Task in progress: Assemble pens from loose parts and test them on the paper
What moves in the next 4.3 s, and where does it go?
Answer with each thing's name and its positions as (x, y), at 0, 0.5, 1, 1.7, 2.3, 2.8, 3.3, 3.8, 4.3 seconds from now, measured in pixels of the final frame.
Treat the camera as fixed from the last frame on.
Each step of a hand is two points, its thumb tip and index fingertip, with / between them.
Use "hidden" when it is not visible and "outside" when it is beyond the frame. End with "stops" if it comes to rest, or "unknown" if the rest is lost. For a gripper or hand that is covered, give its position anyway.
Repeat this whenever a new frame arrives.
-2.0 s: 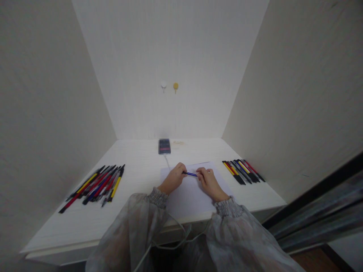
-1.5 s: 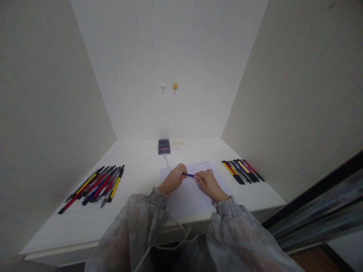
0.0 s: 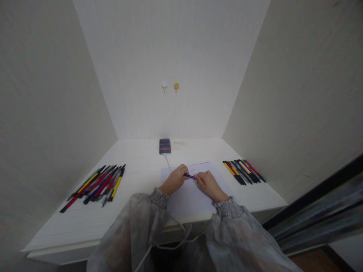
blue pen with black grip: (193, 177) (193, 178) (193, 177) (193, 176) (195, 174) (206, 163) (211, 165) (212, 166) (211, 161)
left hand: (187, 177)/(189, 176) (187, 177)/(189, 176) (187, 176)/(188, 176) (187, 176)/(188, 175) (188, 174)/(188, 173) (186, 169)/(185, 169) (181, 169)/(180, 170) stops
right hand: (195, 178)/(195, 181) (193, 180)/(194, 179) (193, 179)/(194, 178) (195, 177)/(195, 179) (196, 176)/(196, 172) (214, 158)/(213, 157) (221, 155)/(215, 157) (225, 155)/(217, 158) (222, 154)/(216, 159)

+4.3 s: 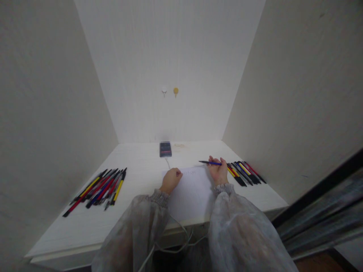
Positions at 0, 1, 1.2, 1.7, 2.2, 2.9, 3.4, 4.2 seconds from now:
blue pen with black grip: (211, 163) (199, 172) (198, 171) (200, 170) (211, 163) (213, 163) (209, 163) (224, 171)
right hand: (221, 156)/(216, 161) (190, 171)/(192, 174) (191, 171)/(192, 174) (190, 172)/(192, 175) (207, 157)/(205, 158) (226, 157)/(215, 166) (207, 159)/(205, 163) (227, 173)/(228, 174)

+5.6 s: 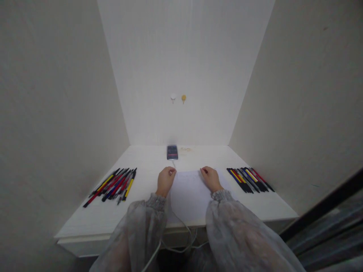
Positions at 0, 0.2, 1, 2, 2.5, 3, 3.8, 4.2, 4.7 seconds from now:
clear pen barrel: (124, 191) (124, 191) hidden (185, 166) (186, 168) (187, 170) (186, 170) (185, 170) (181, 168)
left hand: (174, 171)/(174, 171) (155, 173)/(154, 172) (130, 181)/(129, 182) (185, 163)/(183, 163) (179, 163)/(179, 169) (180, 164)/(179, 169) (178, 164)/(177, 168) stops
right hand: (202, 170)/(201, 173) (202, 170)/(201, 173) (201, 172)/(200, 175) (197, 169)/(194, 171) (198, 171)/(197, 169) (200, 168)/(198, 172) (199, 170)/(198, 171) (198, 171)/(198, 171) (203, 173)/(205, 173)

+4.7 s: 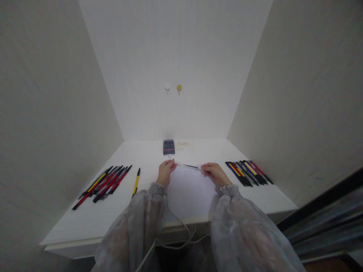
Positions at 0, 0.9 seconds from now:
clear pen barrel: (178, 164) (183, 180)
thin black ink refill: (193, 166) (205, 173)
left hand: (175, 160)/(174, 162) (187, 176)/(183, 171)
right hand: (202, 168)/(203, 168) (217, 180)/(217, 178)

